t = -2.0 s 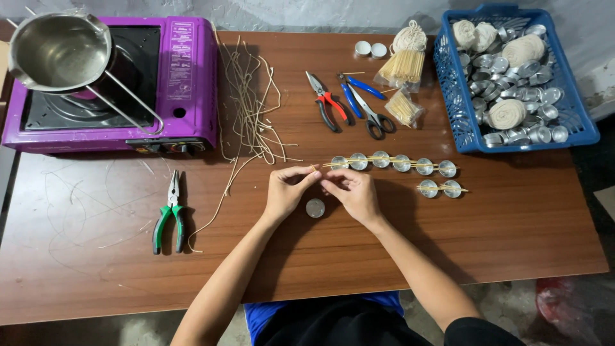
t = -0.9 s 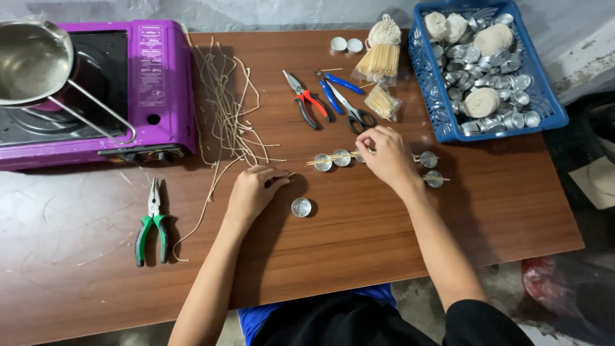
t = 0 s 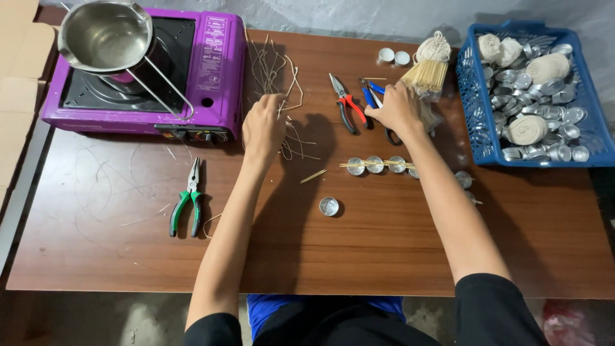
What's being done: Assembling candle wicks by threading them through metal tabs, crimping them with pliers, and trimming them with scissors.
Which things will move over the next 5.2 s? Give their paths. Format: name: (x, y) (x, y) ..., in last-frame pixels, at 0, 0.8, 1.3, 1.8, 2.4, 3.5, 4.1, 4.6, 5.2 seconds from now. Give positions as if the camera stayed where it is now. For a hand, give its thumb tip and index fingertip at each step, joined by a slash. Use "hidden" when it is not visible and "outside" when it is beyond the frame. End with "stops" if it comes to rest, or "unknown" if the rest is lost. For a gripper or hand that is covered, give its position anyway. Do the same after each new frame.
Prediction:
blue-handled flush cutters: (371, 92) (341, 116) (322, 122) (318, 122) (318, 121) (323, 118) (335, 112) (350, 132) (353, 134)
short piece of wick: hidden hidden hidden hidden hidden hidden hidden (302, 104) (318, 119)
left hand: (284, 113)/(283, 100) (299, 97)/(299, 95) (294, 100)/(300, 103) (301, 99)/(298, 99) (297, 105)/(289, 99) (304, 102)/(304, 100) (300, 101)/(299, 97) (311, 108)/(309, 104) (322, 122)/(321, 113)
right hand: (368, 108)/(388, 97) (344, 108)/(334, 128) (324, 116)/(320, 132) (318, 117)/(317, 136) (317, 123)/(319, 140) (323, 122)/(327, 136) (332, 118)/(342, 132) (349, 141)/(355, 138) (353, 147)/(357, 133)

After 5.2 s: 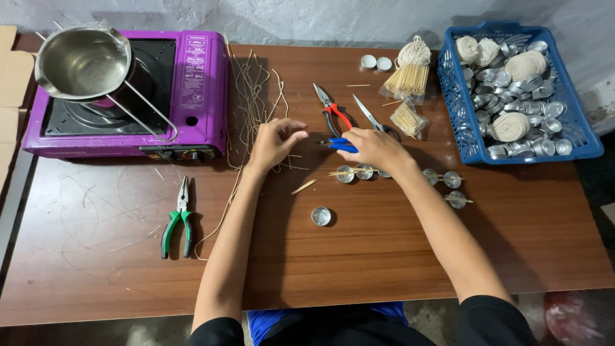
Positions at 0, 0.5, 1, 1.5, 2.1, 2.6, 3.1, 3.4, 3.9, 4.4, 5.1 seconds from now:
blue-handled flush cutters: (339, 144) (343, 141) (382, 110) (383, 113) stops
wooden toothpick wick holder: (304, 186) (304, 186) (304, 186) (304, 186) (304, 186) (304, 193) (327, 175) stops
short piece of wick: (304, 131) (305, 127) (298, 151) (296, 158) (295, 159) (296, 158) (323, 171) stops
left hand: (308, 134)/(306, 125) (307, 131)/(307, 122) (300, 151)/(294, 148) (291, 158)/(291, 151) (292, 158)/(291, 152) (295, 159)/(295, 151) (326, 176)/(325, 167) (330, 176)/(330, 170) (327, 173)/(327, 167) (324, 172)/(325, 168) (326, 174)/(327, 173)
right hand: (341, 155)/(344, 141) (340, 157)/(348, 137) (374, 122)/(395, 109) (365, 126)/(370, 116) (312, 187)/(316, 188) (312, 204)/(314, 191) (331, 181)/(329, 175) (333, 179)/(330, 173) (332, 177)/(330, 169) stops

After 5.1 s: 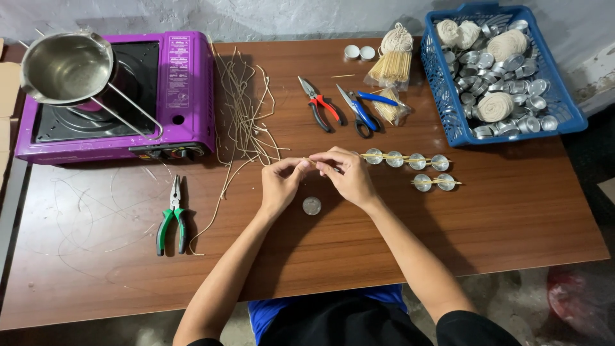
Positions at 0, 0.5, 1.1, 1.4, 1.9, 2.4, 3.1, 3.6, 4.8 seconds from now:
left hand: (312, 162)/(313, 162) (313, 161)/(313, 159) (315, 163)/(313, 157) (308, 162)/(308, 160) (309, 162)/(310, 161) (311, 164)/(312, 161) (312, 166)/(313, 161) (305, 169)/(303, 171) (309, 174)/(310, 170)
right hand: (316, 164)/(311, 157) (316, 164)/(310, 157) (318, 165)/(310, 158) (315, 165)/(310, 156) (311, 164)/(307, 157) (312, 166)/(310, 164) (317, 162)/(314, 162) (315, 164)/(313, 164) (312, 171)/(311, 171)

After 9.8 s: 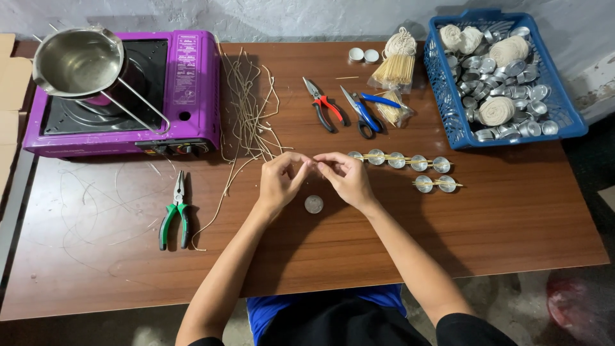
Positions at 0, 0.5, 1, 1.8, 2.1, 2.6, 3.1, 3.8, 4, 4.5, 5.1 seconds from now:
left hand: (308, 163)/(309, 162) (312, 166)/(311, 164) (313, 164)/(312, 163) (313, 166)/(311, 164) (313, 165)/(310, 166) (310, 164)/(309, 164) (306, 161)/(296, 148) (311, 164)/(304, 151) (311, 162)/(302, 147) stops

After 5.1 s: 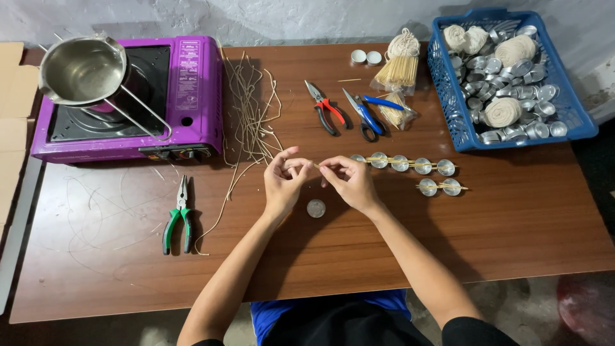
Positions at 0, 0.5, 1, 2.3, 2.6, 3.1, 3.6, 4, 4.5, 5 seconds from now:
black-handled scissors: (365, 119) (365, 119) (365, 119) (365, 119) (361, 115) (366, 110) (298, 158) (280, 157) (288, 159) (329, 134)
wooden toothpick wick holder: (316, 165) (320, 170) (297, 180) (292, 184) stops
left hand: (311, 165)/(299, 149) (316, 169)/(305, 154) (285, 180)/(284, 174) (282, 145)/(279, 141) (281, 144)/(276, 142) (278, 142)/(274, 140) (276, 141)/(274, 140) (276, 141)/(274, 142) (283, 143)/(278, 144) (271, 139)/(270, 138)
right hand: (322, 169)/(319, 166) (323, 172)/(319, 171) (346, 156)/(344, 150) (381, 115)/(379, 114) (371, 132)/(374, 124) (383, 140)/(379, 121) (300, 170)/(304, 174) (277, 169)/(288, 172) (287, 173)/(294, 177) (341, 158)/(336, 148)

